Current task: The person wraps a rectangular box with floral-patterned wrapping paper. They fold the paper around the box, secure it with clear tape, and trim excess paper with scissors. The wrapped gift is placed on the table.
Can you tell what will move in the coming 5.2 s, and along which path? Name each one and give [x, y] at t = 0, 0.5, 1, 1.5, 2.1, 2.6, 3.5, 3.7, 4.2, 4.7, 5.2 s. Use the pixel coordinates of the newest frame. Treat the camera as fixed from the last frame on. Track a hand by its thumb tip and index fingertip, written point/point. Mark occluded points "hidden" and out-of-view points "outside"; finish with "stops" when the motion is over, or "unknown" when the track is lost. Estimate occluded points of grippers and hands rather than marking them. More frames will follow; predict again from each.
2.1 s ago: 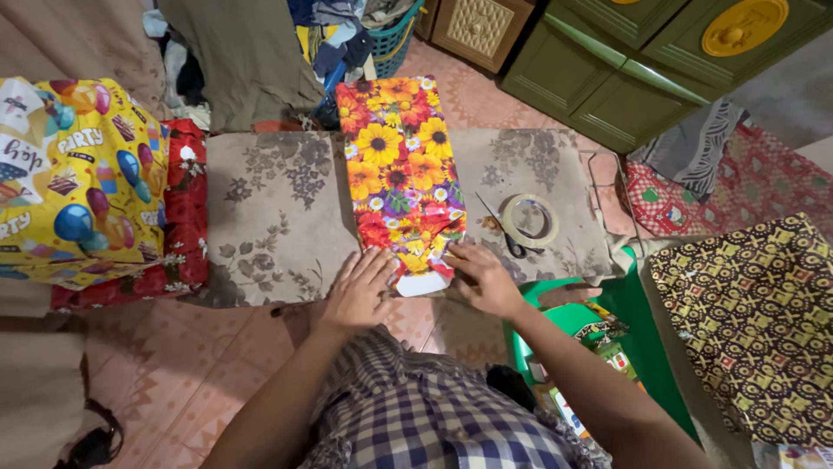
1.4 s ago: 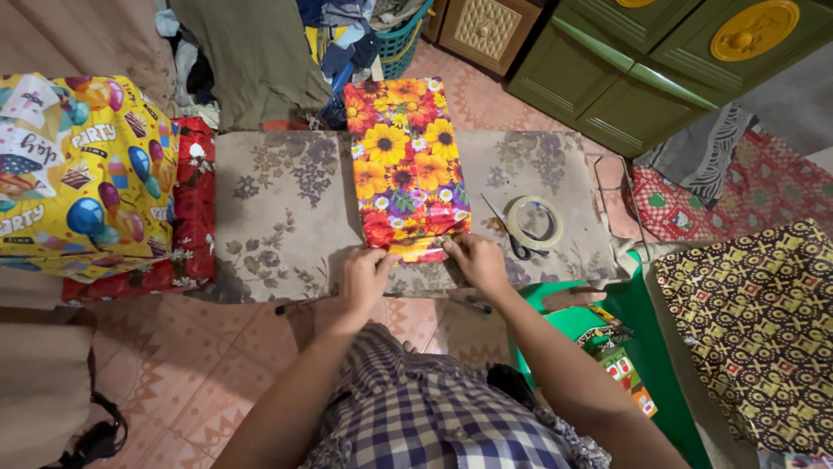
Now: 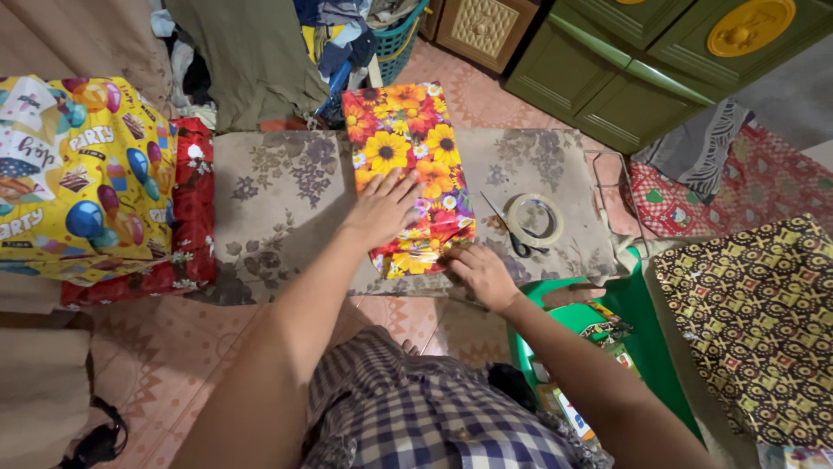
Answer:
left hand: [418, 215]/[420, 182] [409, 242]/[419, 194] [408, 255]/[399, 233] [393, 272]/[392, 257] [391, 255]/[387, 252] [391, 255]/[380, 242] [387, 233]/[375, 233] [385, 224]/[374, 221] [370, 274]/[374, 246] [370, 255]/[374, 220] [382, 251]/[378, 225]
right hand: [455, 280]/[451, 265] [442, 263]/[434, 246] [448, 235]/[439, 220] [433, 261]/[428, 242] [455, 256]/[461, 230] [449, 245]/[462, 232] [445, 211]/[448, 211] [440, 211]/[445, 202] [458, 276]/[454, 263] [444, 262]/[437, 250] [402, 269]/[411, 270]

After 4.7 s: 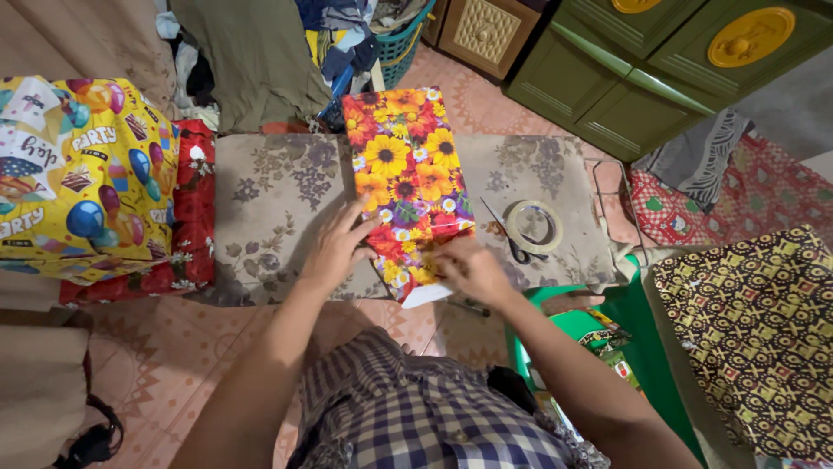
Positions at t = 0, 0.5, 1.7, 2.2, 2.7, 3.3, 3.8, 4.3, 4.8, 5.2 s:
left hand: [372, 256]/[377, 220] [384, 252]/[381, 226] [384, 260]/[384, 257] [392, 262]/[391, 258] [402, 260]/[410, 248] [407, 291]/[406, 259] [370, 263]/[367, 240] [380, 248]/[391, 222] [385, 255]/[414, 234] [392, 262]/[404, 250]
right hand: [446, 264]/[439, 252] [404, 271]/[413, 271] [423, 267]/[414, 251] [415, 276]/[407, 265] [429, 307]/[427, 303] [468, 277]/[457, 254] [468, 275]/[456, 262] [412, 271]/[423, 267] [419, 276]/[420, 272] [431, 254]/[432, 247]

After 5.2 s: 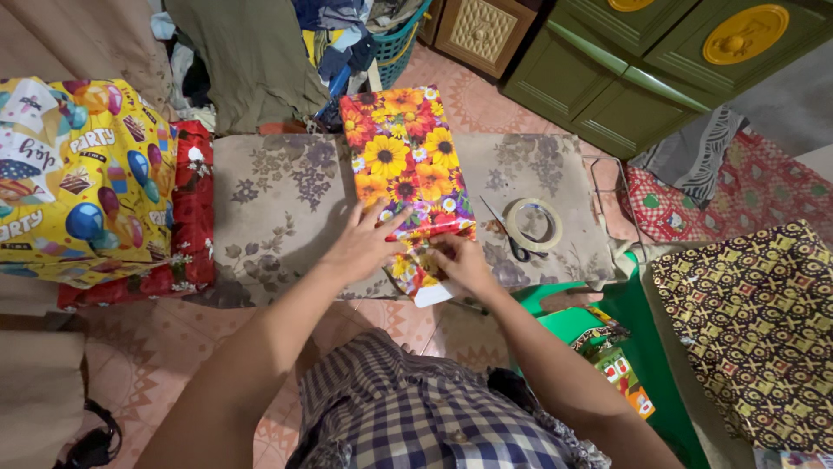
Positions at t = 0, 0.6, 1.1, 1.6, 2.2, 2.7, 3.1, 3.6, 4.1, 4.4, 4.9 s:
box wrapped in floral paper: [406, 173] [403, 172] [407, 172] [405, 170] [414, 185] [420, 182] [421, 183] [430, 180] [456, 179] [455, 172] [449, 177]
left hand: [391, 261]/[403, 249] [391, 249]/[409, 239] [399, 249]/[413, 238] [395, 268]/[397, 247] [388, 261]/[396, 250] [403, 247]/[388, 242] [404, 239]/[393, 238] [421, 239]/[404, 241] [442, 224]/[441, 219] [469, 280]/[481, 242] [470, 258]/[480, 227]
right hand: [430, 253]/[431, 246] [416, 266]/[433, 261] [439, 274]/[439, 259] [467, 270]/[451, 250] [467, 269]/[462, 254] [458, 237]/[468, 234] [457, 230]/[464, 230] [458, 230]/[476, 235] [471, 223]/[498, 231] [473, 221]/[502, 223] [485, 226]/[499, 213]

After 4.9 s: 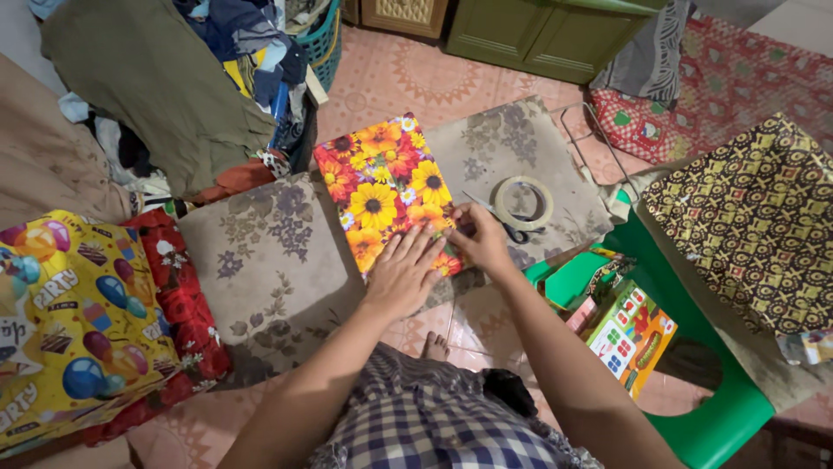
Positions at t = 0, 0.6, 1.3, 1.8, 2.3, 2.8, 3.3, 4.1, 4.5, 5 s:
box wrapped in floral paper: [388, 202] [348, 215] [340, 224] stops
roll of clear tape: [523, 203] [472, 200] [392, 238] [385, 241] [390, 247] stops
black-handled scissors: [497, 218] [497, 218] [497, 218] [497, 218] [451, 227] [458, 233] [438, 232] [435, 235] [436, 242] [436, 227]
left hand: [439, 272]/[440, 237] [384, 259]/[365, 224] [369, 218]/[367, 212] [370, 210]/[366, 207] [379, 224]/[362, 203] [382, 227]/[368, 201] [387, 229]/[375, 203] [391, 227]/[375, 196] [389, 226]/[370, 184] [375, 203]/[360, 180]
right hand: [446, 232]/[457, 215] [481, 220]/[483, 216] [400, 251]/[400, 251] [392, 235]/[395, 245] [459, 229]/[467, 218] [478, 246]/[475, 228] [475, 238]/[448, 211] [468, 236]/[449, 216] [464, 249]/[444, 214] [458, 237]/[450, 192]

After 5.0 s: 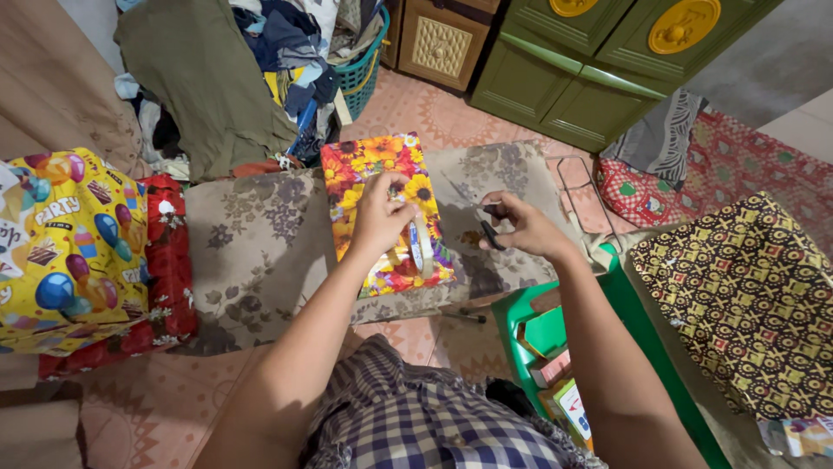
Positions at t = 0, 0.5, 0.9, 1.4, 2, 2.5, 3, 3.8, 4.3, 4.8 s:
black-handled scissors: [482, 216] [483, 211] [493, 229] [500, 236] stops
left hand: [414, 205]/[405, 181] [415, 214]/[406, 180] [413, 210]/[406, 181] [414, 211]/[407, 182] [412, 209]/[404, 181] [411, 205]/[395, 173] [422, 219]/[419, 173] [422, 202]/[420, 190] stops
right hand: [485, 247]/[483, 205] [503, 243]/[502, 204] [502, 252]/[497, 221] [487, 206]/[490, 198] [468, 210]/[467, 213] [411, 219]/[433, 195] [437, 198]/[438, 188] [439, 190]/[437, 192] [455, 217]/[463, 217] [460, 219]/[461, 222]

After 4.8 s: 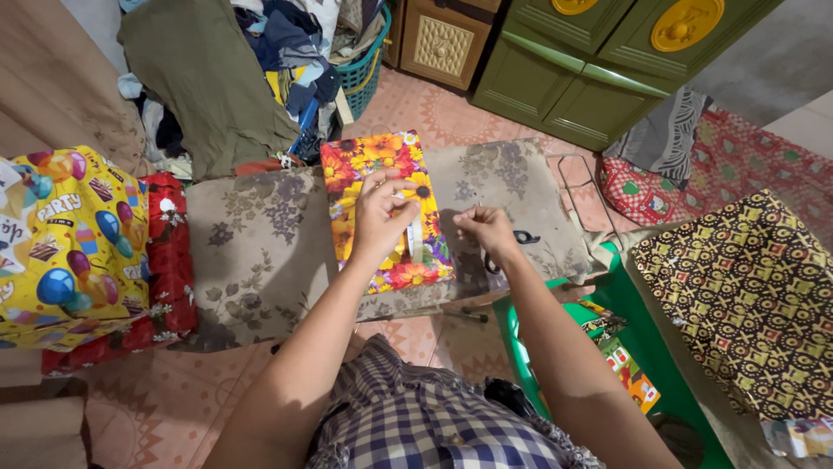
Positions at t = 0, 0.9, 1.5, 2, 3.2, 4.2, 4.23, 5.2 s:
left hand: [415, 204]/[414, 187] [422, 210]/[420, 196] [430, 209]/[424, 205] [429, 209]/[426, 205] [435, 218]/[428, 210] [427, 222]/[423, 187] stops
right hand: [459, 219]/[460, 223] [462, 209]/[460, 216] [440, 209]/[431, 207] [438, 204]/[439, 200] [437, 208]/[431, 205] [465, 199]/[474, 204] [466, 201]/[475, 205] [455, 250]/[460, 242]

